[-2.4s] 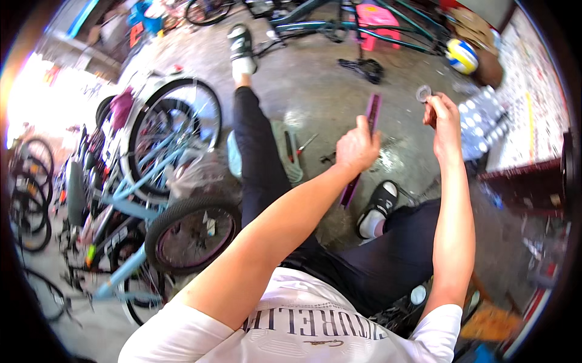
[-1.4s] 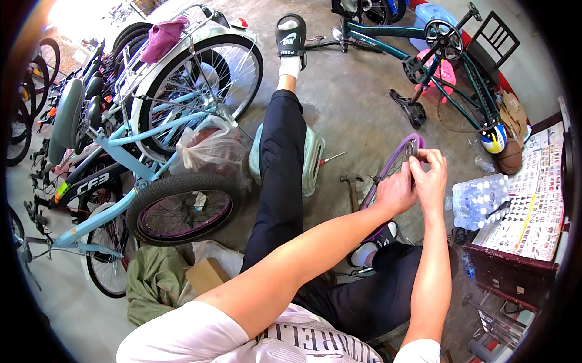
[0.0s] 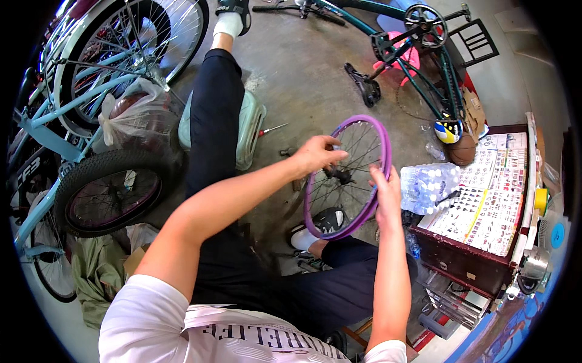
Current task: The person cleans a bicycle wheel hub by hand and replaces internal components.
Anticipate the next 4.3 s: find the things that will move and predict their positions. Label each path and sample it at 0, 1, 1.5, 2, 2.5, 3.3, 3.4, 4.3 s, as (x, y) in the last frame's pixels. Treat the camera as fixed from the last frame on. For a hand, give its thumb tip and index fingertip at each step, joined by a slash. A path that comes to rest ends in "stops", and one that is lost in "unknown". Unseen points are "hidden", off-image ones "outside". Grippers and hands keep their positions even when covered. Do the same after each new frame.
purple spoked bicycle wheel: (347, 177) (316, 157) (346, 145) (345, 151) (348, 135) (348, 143) (348, 143) (349, 151)
round metal spoke wrench: (333, 148) (281, 106) (299, 127) (314, 167) (306, 155) (313, 161) (317, 172) (336, 199)
left hand: (346, 154)/(340, 148) (292, 105)/(288, 106) (306, 130)/(301, 123) (316, 174)/(318, 165) (307, 157)/(309, 151) (310, 163)/(317, 159) (312, 173)/(320, 170) (332, 194)/(335, 192)
right hand: (374, 168)/(385, 158) (337, 174)/(336, 176) (375, 162)/(370, 163) (390, 152)/(394, 156) (376, 144)/(382, 144) (379, 152)/(385, 159) (385, 141)/(388, 145) (380, 153)/(381, 162)

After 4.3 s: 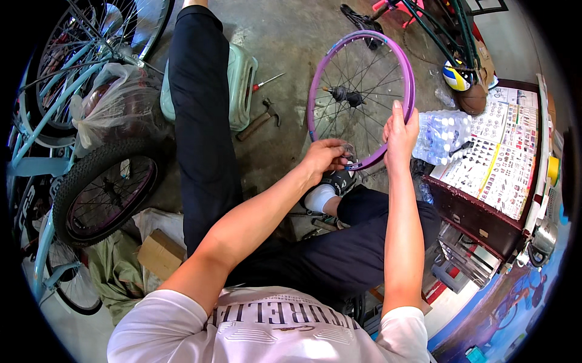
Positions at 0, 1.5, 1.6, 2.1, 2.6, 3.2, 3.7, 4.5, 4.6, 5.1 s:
round metal spoke wrench: (347, 152) (320, 116) (321, 116) (353, 159) (354, 158) (356, 158) (355, 156) (352, 153) stops
left hand: (343, 148)/(346, 144) (323, 119)/(333, 117) (324, 120)/(335, 118) (350, 154)/(347, 154) (354, 153)/(351, 150) (354, 156)/(355, 152) (357, 159)/(360, 151) (362, 155)/(341, 149) (361, 154)/(340, 149) (358, 151)/(357, 150)
right hand: (397, 102)/(397, 111) (406, 105)/(407, 117) (405, 106)/(406, 118) (402, 107)/(401, 113) (398, 107)/(397, 113) (399, 111)/(398, 117) (402, 112)/(402, 118) (386, 103)/(387, 108) stops

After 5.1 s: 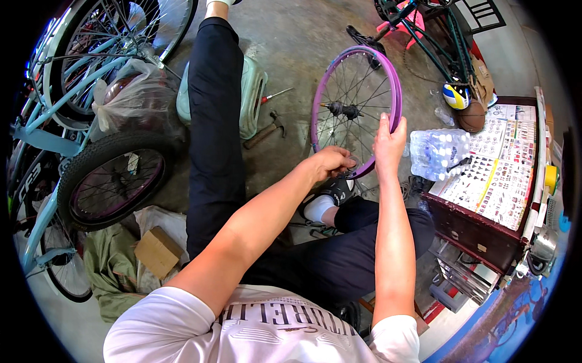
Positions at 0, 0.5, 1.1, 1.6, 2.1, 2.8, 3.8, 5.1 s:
left hand: (356, 162)/(356, 162) (355, 164)/(343, 158) (356, 163)/(344, 159) (353, 164)/(357, 160) (353, 158)/(344, 158) (357, 161)/(342, 158) (351, 162)/(356, 157) (351, 159)/(349, 153)

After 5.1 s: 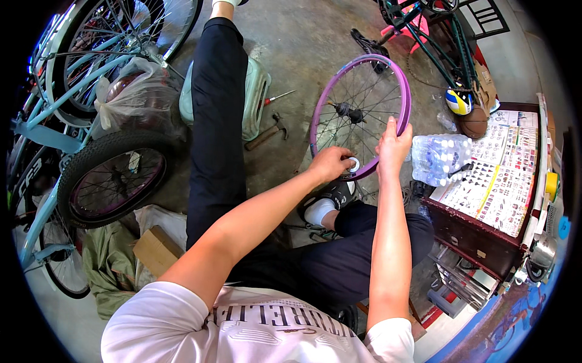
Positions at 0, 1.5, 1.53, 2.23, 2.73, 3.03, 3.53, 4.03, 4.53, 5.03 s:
purple spoked bicycle wheel: (360, 117) (359, 117) (359, 117) (360, 119) (359, 117) (362, 119) (362, 116) (358, 107) stops
round metal spoke wrench: (352, 164) (332, 165) (332, 165) (337, 165) (334, 162) (336, 166) (335, 163) (339, 162) (342, 159) hidden
left hand: (352, 163)/(351, 157) (331, 163)/(329, 157) (332, 164)/(330, 157) (336, 168)/(335, 162) (340, 166)/(332, 163) (342, 165)/(336, 164) (340, 163)/(332, 158) (342, 158)/(338, 155) (347, 158)/(346, 159) (352, 159)/(337, 153)
right hand: (392, 118)/(392, 124) (391, 121)/(391, 127) (391, 121)/(390, 127) (390, 124)/(388, 129) (390, 121)/(388, 127) (391, 122)/(390, 128) (391, 113)/(392, 119) (383, 99)/(385, 106) (382, 96)/(385, 103) (385, 100)/(388, 107)

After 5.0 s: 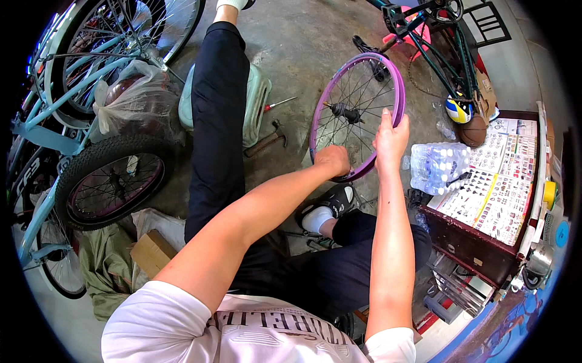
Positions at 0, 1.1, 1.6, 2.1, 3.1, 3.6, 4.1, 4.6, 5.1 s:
right hand: (386, 110)/(388, 117) (390, 126)/(390, 132) (392, 126)/(391, 132) (389, 125)/(389, 132) (387, 119)/(389, 125) (386, 123)/(388, 128) (390, 128)/(391, 132) (389, 121)/(390, 126) (385, 120)/(386, 126)

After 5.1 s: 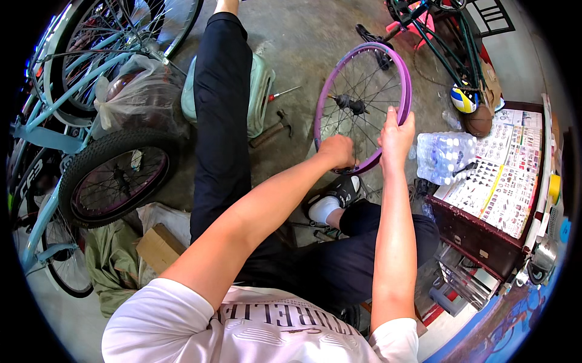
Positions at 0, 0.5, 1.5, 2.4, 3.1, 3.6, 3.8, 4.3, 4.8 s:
round metal spoke wrench: (348, 158) (346, 160) (334, 144) (338, 157) (355, 164) hidden hidden hidden (353, 163)
left hand: (356, 163)/(342, 153) (345, 159)/(345, 156) (331, 145)/(329, 141) (338, 154)/(338, 154) (353, 164)/(356, 161) (360, 165)/(358, 164) (358, 163)/(347, 162) (356, 165)/(339, 161) (351, 163)/(353, 157)
right hand: (391, 108)/(392, 114) (389, 106)/(392, 111) (397, 110)/(397, 115) (391, 104)/(394, 107) (394, 118)/(401, 115) (390, 117)/(399, 114) (383, 114)/(393, 109) (382, 117)/(394, 112) (388, 116)/(397, 110)

